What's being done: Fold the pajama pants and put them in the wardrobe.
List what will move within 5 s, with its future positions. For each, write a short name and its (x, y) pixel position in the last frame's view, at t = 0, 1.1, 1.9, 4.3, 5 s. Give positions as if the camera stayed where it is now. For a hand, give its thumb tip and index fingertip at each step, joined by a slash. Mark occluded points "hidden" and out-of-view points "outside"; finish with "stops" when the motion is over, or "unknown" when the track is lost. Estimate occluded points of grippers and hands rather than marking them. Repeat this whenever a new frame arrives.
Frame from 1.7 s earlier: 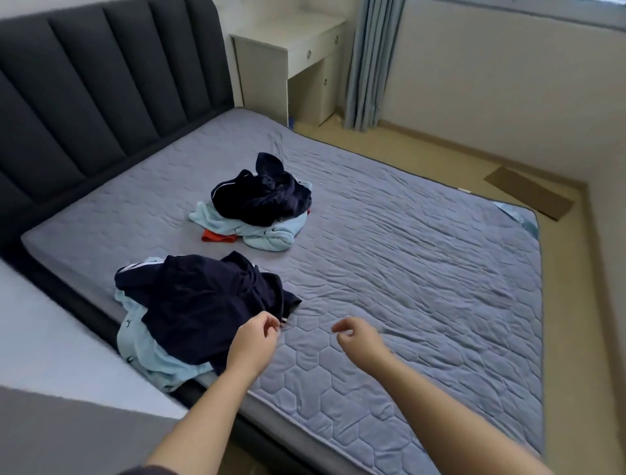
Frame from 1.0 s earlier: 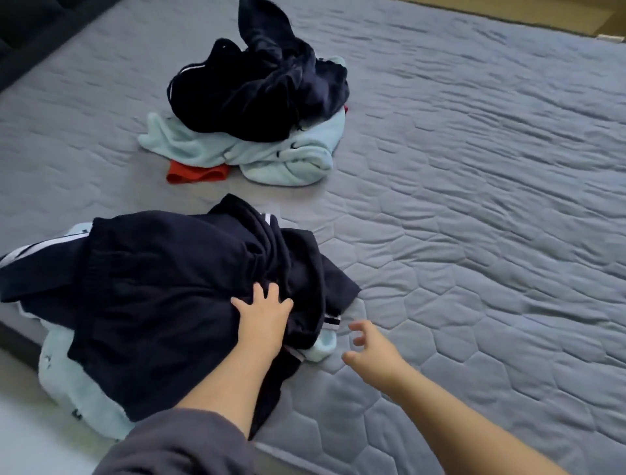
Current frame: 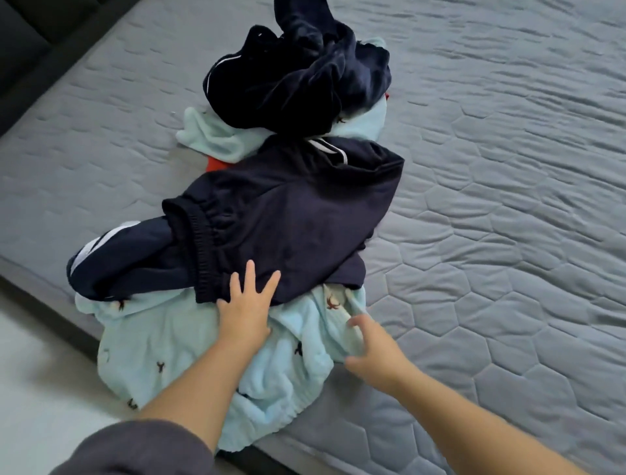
light blue fleece pajama pants: (230, 362) (303, 361) hidden hidden hidden
left hand: (267, 316)/(275, 265) (213, 337)/(206, 320) unknown
right hand: (345, 356)/(344, 319) (480, 254)/(454, 240) unknown

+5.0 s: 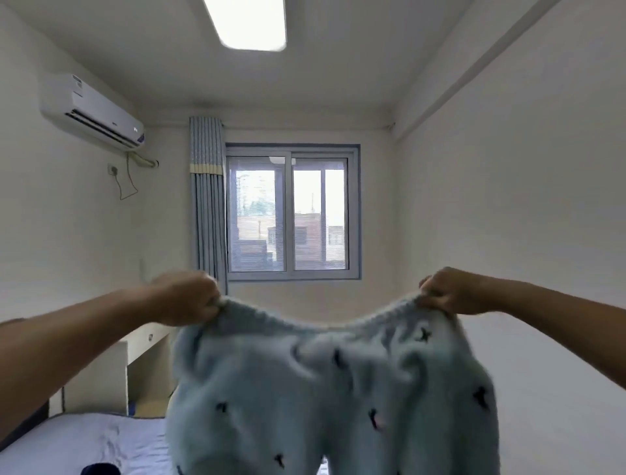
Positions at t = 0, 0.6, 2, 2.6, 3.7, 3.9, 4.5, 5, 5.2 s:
light blue fleece pajama pants: (333, 402) (311, 403) outside outside outside outside outside outside outside
left hand: (224, 292)/(203, 301) (198, 293)/(197, 296) outside outside outside/(251, 470) (255, 413)/(248, 404) (234, 467)/(251, 460) (216, 456)/(216, 432) (220, 416)/(226, 403)
right hand: (410, 293)/(438, 303) (399, 293)/(421, 301) outside outside (378, 464)/(350, 455) (366, 425)/(343, 427) (387, 471)/(385, 461) outside outside

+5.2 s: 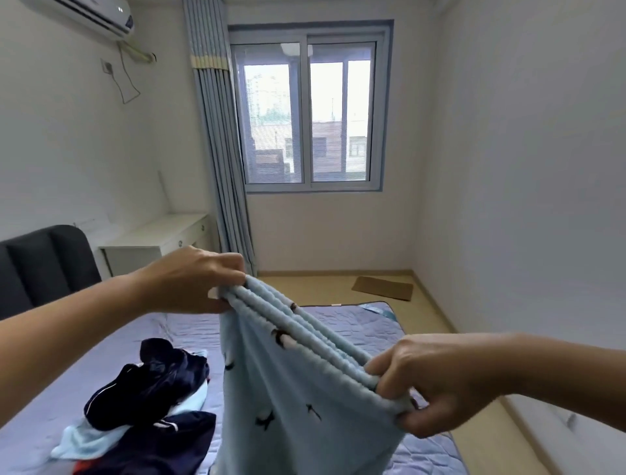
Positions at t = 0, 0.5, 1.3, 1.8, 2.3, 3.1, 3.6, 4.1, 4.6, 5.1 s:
light blue fleece pajama pants: (298, 411) (319, 330) (321, 231) (316, 189) (331, 184) (340, 187) (339, 209) (347, 290) outside outside
left hand: (232, 306)/(237, 294) (244, 235)/(243, 229) (249, 106)/(240, 114) (224, 38)/(209, 64) (246, 4)/outside (304, 83)/(299, 90) (307, 97)/(298, 86) (325, 240)/(321, 225) outside outside
right hand: (393, 408)/(414, 401) (375, 230)/(385, 240) (383, 106)/(408, 116) (407, 10)/(419, 62) outside (415, 80)/(397, 60) (383, 82)/(387, 70) (403, 232)/(392, 211) outside outside

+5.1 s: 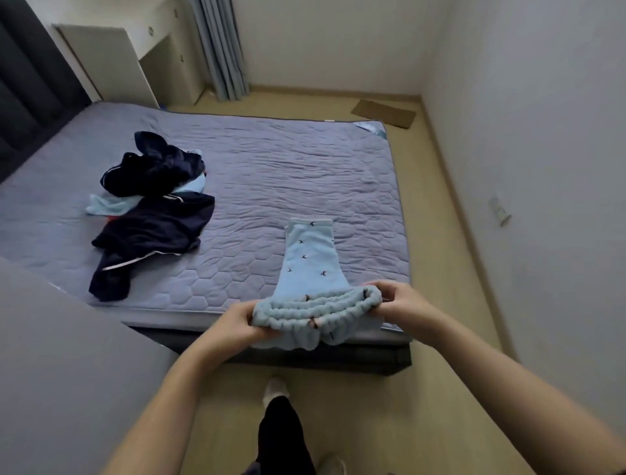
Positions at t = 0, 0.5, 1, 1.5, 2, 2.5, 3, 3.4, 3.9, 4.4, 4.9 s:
light blue fleece pajama pants: (313, 294) (300, 257) (306, 247) (307, 273) stops
left hand: (284, 331)/(292, 308) (281, 246)/(281, 235) (295, 207)/(284, 202) (285, 290)/(268, 290) (274, 300)/(275, 304) (288, 319)/(288, 318) (273, 316)/(273, 319) (285, 297)/(282, 299) (280, 290)/(278, 290) (272, 281)/(276, 292) (272, 286)/(272, 290)
right hand: (365, 311)/(352, 291) (333, 247)/(331, 238) (328, 210)/(339, 204) (335, 297)/(341, 297) (336, 305)/(340, 303) (344, 312)/(344, 316) (349, 312)/(347, 316) (338, 300)/(339, 303) (337, 289)/(337, 295) stops

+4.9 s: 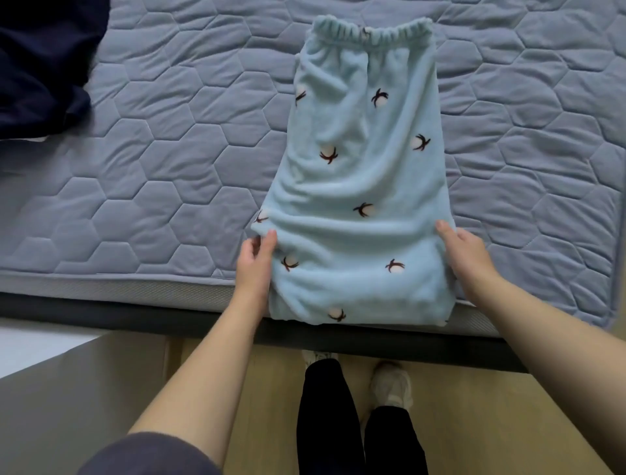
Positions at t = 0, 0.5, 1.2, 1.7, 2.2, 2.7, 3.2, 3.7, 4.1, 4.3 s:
light blue fleece pajama pants: (360, 181) (364, 183) (363, 191) (361, 196) (357, 181) (362, 186) (388, 280) (374, 161) (362, 162) (357, 170)
left hand: (271, 228)/(274, 235) (287, 167)/(274, 173) (298, 59)/(289, 73) (359, 108)/(346, 71) (330, 246)/(329, 209) (307, 297)/(296, 289) (313, 400)/(253, 341) (296, 91)/(282, 89) (355, 148)/(351, 108) (350, 152)/(346, 112)
right hand: (438, 220)/(429, 232) (440, 168)/(438, 184) (449, 61)/(443, 84) (365, 117)/(381, 81) (380, 231)/(378, 197) (432, 295)/(430, 296) (525, 389)/(545, 331) (479, 77)/(479, 71) (375, 155)/(379, 115) (376, 162)/(387, 126)

